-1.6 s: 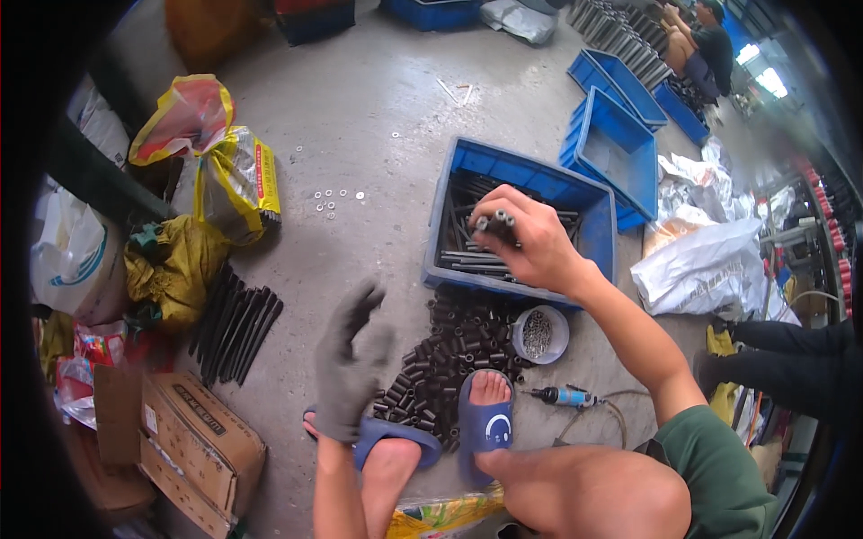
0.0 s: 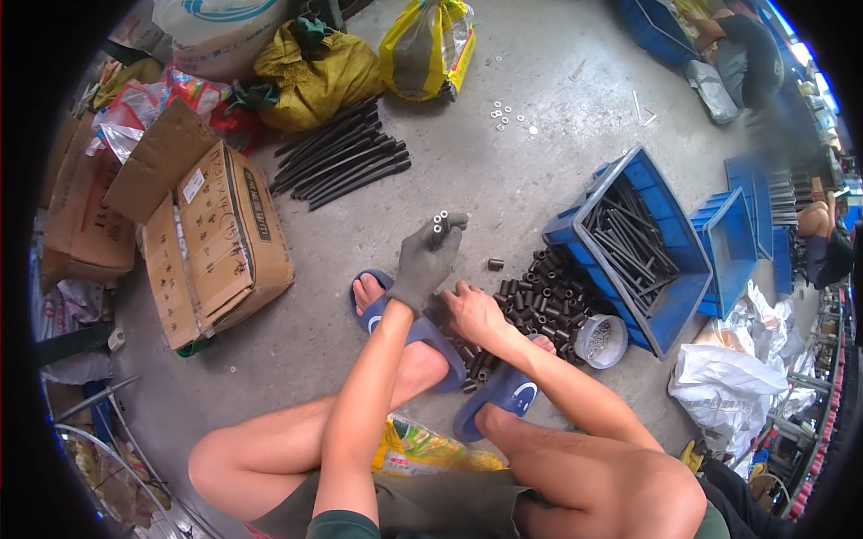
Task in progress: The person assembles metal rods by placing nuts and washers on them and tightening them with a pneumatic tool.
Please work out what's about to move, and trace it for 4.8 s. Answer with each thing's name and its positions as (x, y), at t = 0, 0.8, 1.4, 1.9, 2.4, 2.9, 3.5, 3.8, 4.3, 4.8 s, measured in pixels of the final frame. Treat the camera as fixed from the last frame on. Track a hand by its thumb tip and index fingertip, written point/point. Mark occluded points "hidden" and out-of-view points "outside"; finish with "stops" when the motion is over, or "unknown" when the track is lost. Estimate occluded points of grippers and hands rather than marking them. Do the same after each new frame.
bunch of black metal rods: (441, 225) (418, 230) (447, 246) (451, 249) (464, 252) (471, 251) (469, 254) (465, 252) (456, 255) (453, 249)
handful of black rubber sleeves: hidden (493, 265) (493, 256) (494, 258) (509, 242) (518, 240) (488, 249) (483, 246) (480, 241) (477, 236)
left hand: (456, 231)/(461, 219) (440, 229)/(445, 219) (460, 244)/(462, 223) (468, 248)/(470, 227) (475, 253)/(479, 231) (484, 255)/(487, 234) (482, 258)/(489, 238) (480, 255)/(482, 236) (472, 263)/(475, 254) (473, 253)/(474, 237)
right hand: (454, 320)/(450, 297) (489, 274)/(489, 247) (497, 265)/(498, 251) (488, 265)/(497, 256) (495, 252)/(499, 230) (504, 248)/(509, 228) (502, 259)/(496, 240) (494, 254)/(494, 241) (500, 262)/(486, 255) (477, 241)/(481, 229)

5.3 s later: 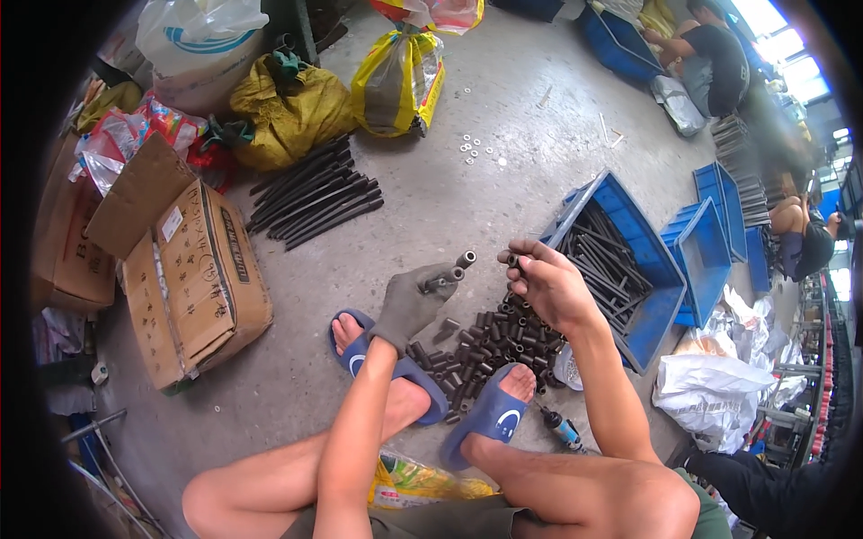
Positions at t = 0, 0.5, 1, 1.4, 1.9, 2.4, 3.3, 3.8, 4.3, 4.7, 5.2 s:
bunch of black metal rods: (442, 280) (443, 280) (435, 286) (423, 288) (384, 276) (401, 272) (414, 292) (417, 296) (441, 295) (467, 293) (457, 298)
handful of black rubber sleeves: (514, 261) (501, 256) (444, 283) (430, 279) (414, 275) (399, 270) (413, 291) (416, 295) (441, 295) (467, 293) (458, 297)
small silver screws: hidden hidden hidden hidden hidden hidden hidden hidden (586, 352) (547, 303) (461, 286)
left hand: (453, 288)/(452, 268) (452, 286)/(452, 268) (450, 292)/(456, 273) (437, 291)/(440, 278) (408, 283)/(395, 265) (435, 269)/(420, 253) (445, 273)/(437, 277) (447, 284)/(442, 280) (464, 286)/(455, 282) (488, 285)/(472, 283) (484, 295)/(472, 287)
right hand: (522, 253)/(508, 246) (490, 267)/(494, 239) (464, 289)/(462, 280) (435, 289)/(436, 268) (414, 305)/(406, 272) (593, 323)/(594, 322) (577, 363)/(577, 358) (568, 360)/(572, 355) (583, 357)/(589, 356) (554, 307)/(556, 302) (473, 298)/(472, 288)

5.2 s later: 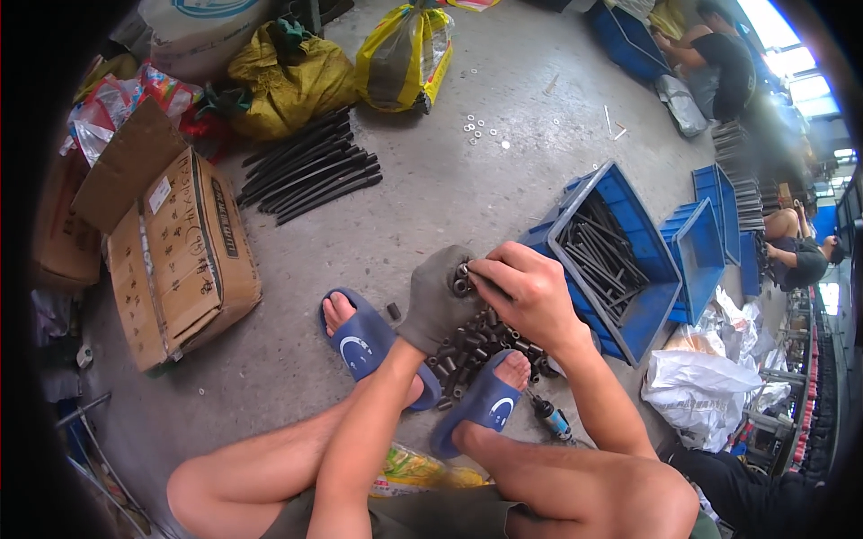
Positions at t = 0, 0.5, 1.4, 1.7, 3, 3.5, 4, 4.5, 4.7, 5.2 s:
bunch of black metal rods: (460, 280) (459, 277) (422, 271) (434, 276) (486, 270) (496, 268) (484, 258) (486, 270) stops
handful of black rubber sleeves: (461, 279) (461, 275) (422, 271) (434, 276) (488, 270) (497, 268) (486, 258) (487, 271) stops
blue pneumatic screwdriver: (553, 419) (553, 419) (551, 418) (553, 433) (606, 247) (608, 252) (573, 233) (627, 273) (605, 272) (608, 252)
left hand: (488, 279)/(475, 269) (483, 281)/(470, 267) (456, 264)/(444, 250) (468, 262)/(460, 263) (515, 274)/(500, 265) (520, 270)/(505, 261) (515, 256)/(510, 242) (516, 271)/(495, 268) (511, 274)/(493, 271) (521, 270)/(499, 268)
right hand: (480, 280)/(479, 270) (477, 276)/(483, 271) (549, 381)/(536, 395) (554, 412)/(537, 415) (549, 236)/(558, 194) (553, 241)/(564, 220) (515, 230)/(529, 204) (574, 263)/(579, 217) (553, 262)/(563, 227) (561, 248)/(566, 220)

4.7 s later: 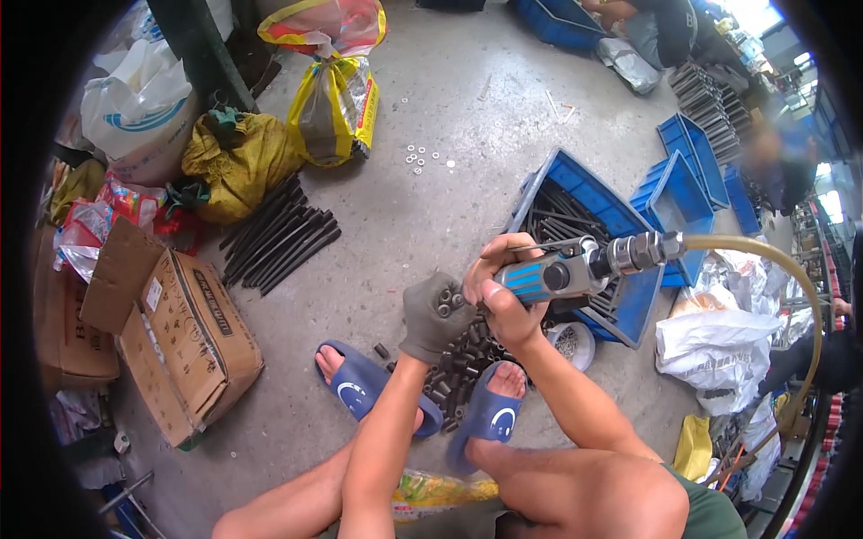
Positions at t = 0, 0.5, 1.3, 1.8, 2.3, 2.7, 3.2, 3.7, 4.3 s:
bunch of black metal rods: (448, 302) (450, 297) (450, 297) (443, 308) (437, 324) (417, 345) (444, 340) (436, 300) (354, 274)
handful of black rubber sleeves: (449, 302) (452, 297) (452, 297) (465, 302) (437, 324) (417, 345) (479, 370) (468, 391) (392, 306)
blue pneumatic screwdriver: (542, 279) (538, 255) (540, 288) (534, 294) (647, 368) (583, 428) hidden hidden hidden
left hand: (471, 296)/(453, 297) (480, 289)/(458, 293) (483, 295)/(461, 293) (493, 296)/(476, 291) (465, 311)/(449, 313) (447, 330)/(434, 321) (449, 335)/(445, 328) (417, 298)/(434, 278) (366, 261)/(378, 256)
right hand: (480, 286)/(487, 247) (493, 267)/(496, 235) (497, 290)/(499, 247) (497, 293)/(508, 267) (640, 356)/(644, 312) (646, 443)/(638, 443) (512, 402)/(498, 421) (437, 354)/(443, 374) (454, 271)/(458, 268)

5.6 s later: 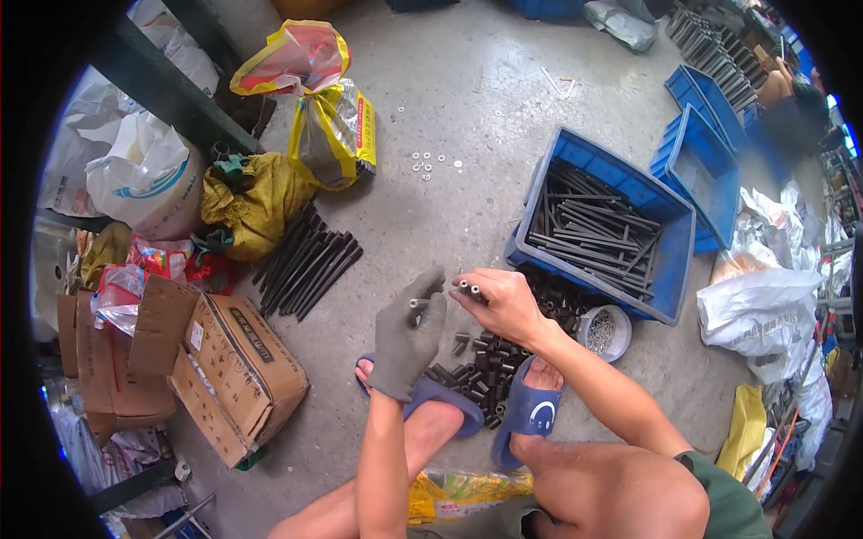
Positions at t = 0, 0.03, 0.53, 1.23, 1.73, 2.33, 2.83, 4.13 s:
bunch of black metal rods: (452, 296) (451, 297) (442, 301) (319, 275) (314, 269) hidden hidden hidden
bunch of black metal rods: hidden hidden hidden hidden hidden hidden (618, 228) (314, 339)
left hand: (443, 300)/(438, 270) (439, 299)/(434, 271) (439, 305)/(438, 283) (292, 273)/(301, 265) (291, 269)/(279, 267) (350, 292)/(342, 275) (482, 297)/(481, 274) (375, 331)/(380, 331)
right hand: (457, 297)/(461, 285) (459, 297)/(461, 284) (451, 301)/(451, 287) (506, 321)/(504, 309) (513, 339)/(512, 327) (619, 235)/(625, 213) (641, 240)/(655, 238) unknown

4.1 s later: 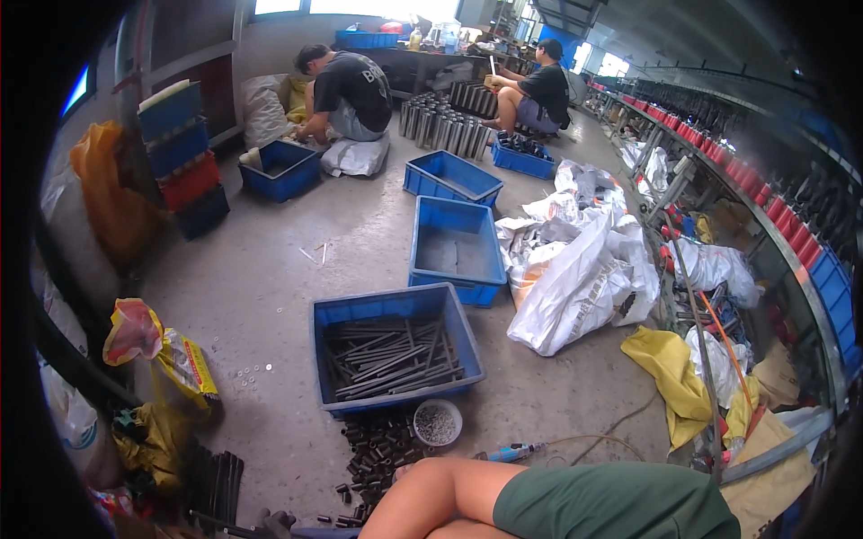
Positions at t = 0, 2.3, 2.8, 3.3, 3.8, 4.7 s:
bunch of black metal rods: (240, 527) (265, 533) (258, 487) (289, 473) (290, 483) (286, 482)
left hand: (273, 507)/(280, 507) (278, 514)/(280, 511) (278, 479)/(278, 471) (295, 465)/(289, 456) stops

